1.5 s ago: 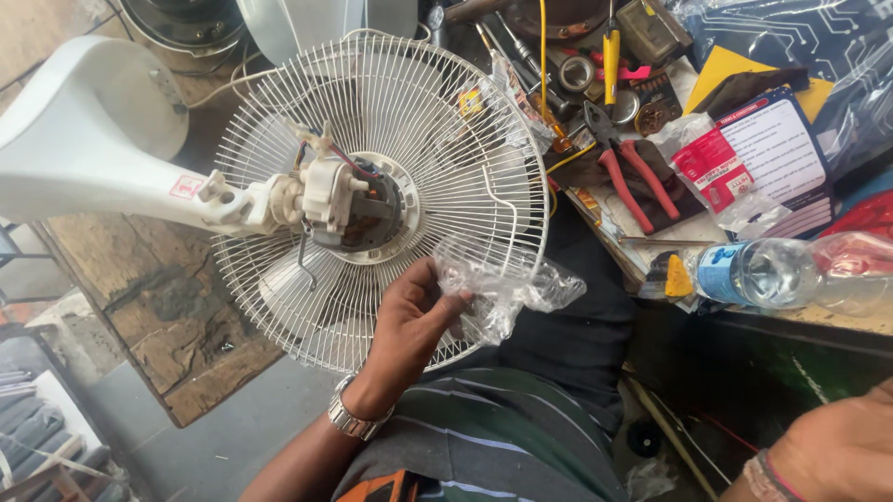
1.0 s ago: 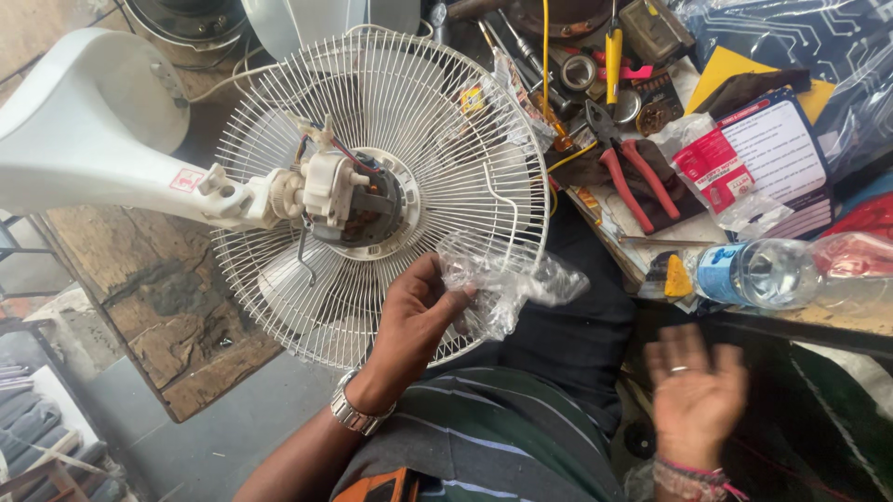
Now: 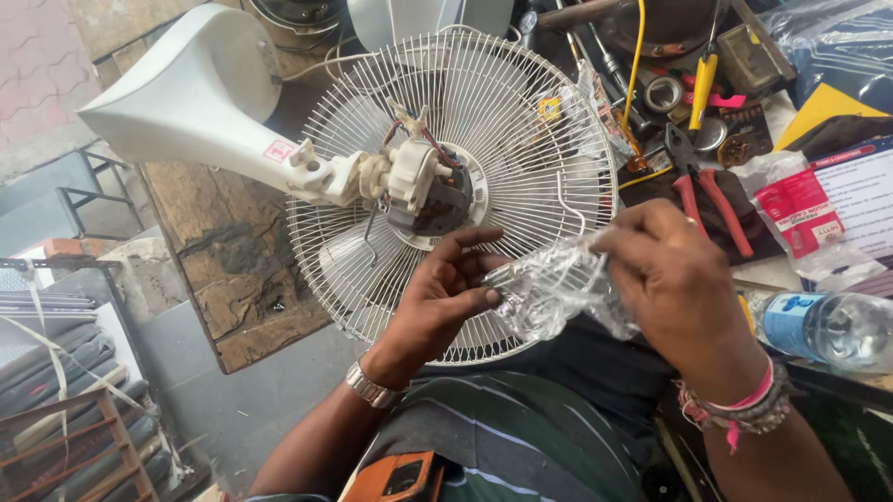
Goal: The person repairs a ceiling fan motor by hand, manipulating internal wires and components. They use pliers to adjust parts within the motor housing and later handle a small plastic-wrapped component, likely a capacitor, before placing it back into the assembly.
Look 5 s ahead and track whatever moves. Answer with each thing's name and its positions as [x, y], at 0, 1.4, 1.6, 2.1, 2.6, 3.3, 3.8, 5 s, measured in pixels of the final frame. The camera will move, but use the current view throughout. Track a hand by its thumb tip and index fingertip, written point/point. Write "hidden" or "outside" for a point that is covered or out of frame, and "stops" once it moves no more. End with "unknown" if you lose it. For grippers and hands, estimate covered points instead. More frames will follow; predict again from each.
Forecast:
clear plastic bag of small parts: [558, 289] [538, 287] [537, 284] [536, 281] [532, 294] [485, 324] [439, 363] [394, 376]
thin metal pin: hidden hidden hidden hidden hidden [524, 174] [497, 212] hidden
left hand: [493, 294]/[495, 232] [478, 287]/[479, 238] [477, 285]/[478, 235] [475, 285]/[477, 229] [480, 298]/[483, 243] [436, 303]/[453, 262] [398, 307]/[425, 275] [360, 312]/[379, 272]
right hand: [605, 267]/[588, 246] [530, 265]/[528, 255] [531, 267]/[529, 258] [523, 282]/[525, 253] [522, 279]/[512, 258] [544, 170]/[533, 163] [518, 206]/[508, 195] [458, 250]/[450, 230]

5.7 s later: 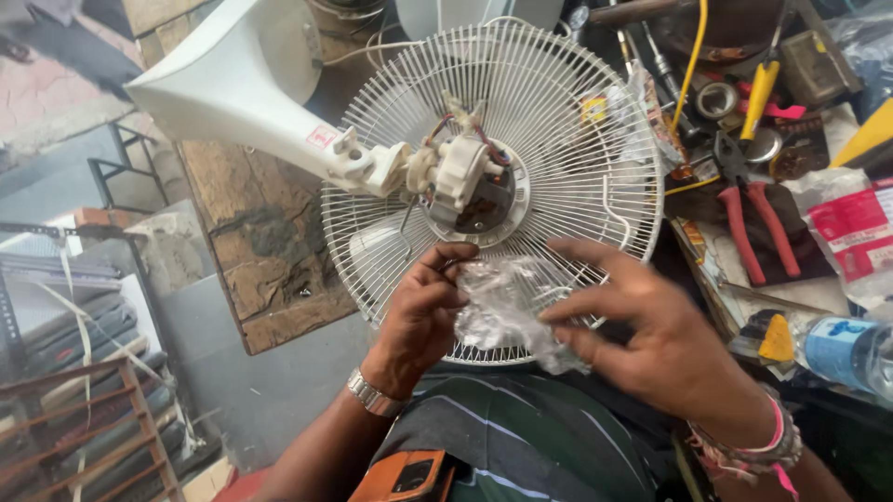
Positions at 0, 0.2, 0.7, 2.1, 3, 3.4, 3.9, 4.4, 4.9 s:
clear plastic bag of small parts: [513, 310] [564, 308] [598, 289] [577, 296] [578, 295] [576, 299] [590, 302] [591, 304] [583, 306]
left hand: [461, 298]/[471, 252] [511, 304]/[523, 241] [526, 284]/[524, 242] [527, 279]/[527, 260] [526, 278]/[523, 258] [527, 284]/[522, 273] [540, 298]/[547, 286] [536, 295]/[546, 288] [533, 292]/[546, 281]
right hand: [564, 332]/[548, 306] [580, 312]/[565, 283] [593, 295]/[591, 258] [560, 301]/[555, 280] [564, 298]/[561, 284] [558, 301]/[558, 284] [571, 299]/[563, 285] [564, 313]/[564, 285] [564, 298]/[570, 273]

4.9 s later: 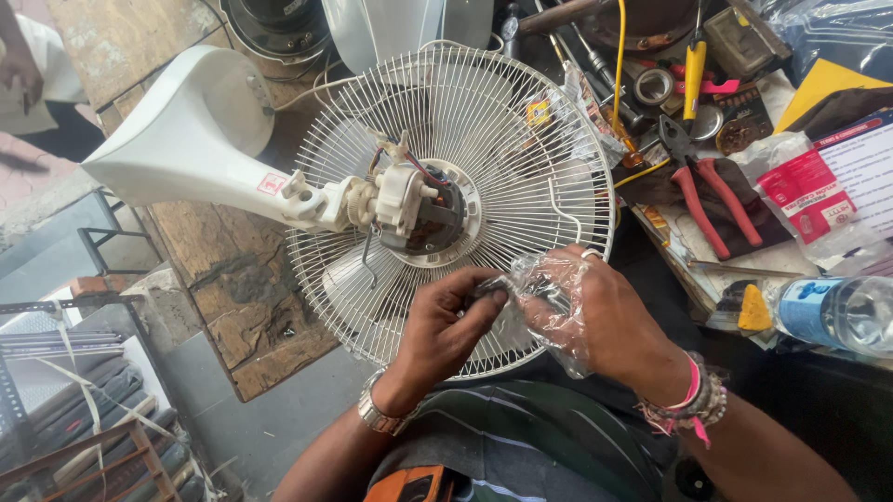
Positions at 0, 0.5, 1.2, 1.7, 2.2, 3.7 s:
clear plastic bag of small parts: [548, 307] [559, 304] [555, 301] [566, 305] [565, 300] [705, 172]
left hand: [498, 300]/[510, 287] [513, 297]/[515, 284] [519, 285]/[517, 267] [514, 293]/[518, 276] [517, 294]/[511, 283] [427, 452]/[439, 437]
right hand: [527, 302]/[531, 276] [537, 302]/[538, 276] [534, 300]/[528, 273] [544, 304]/[535, 280] [536, 305]/[532, 277] [772, 166]/[772, 164]

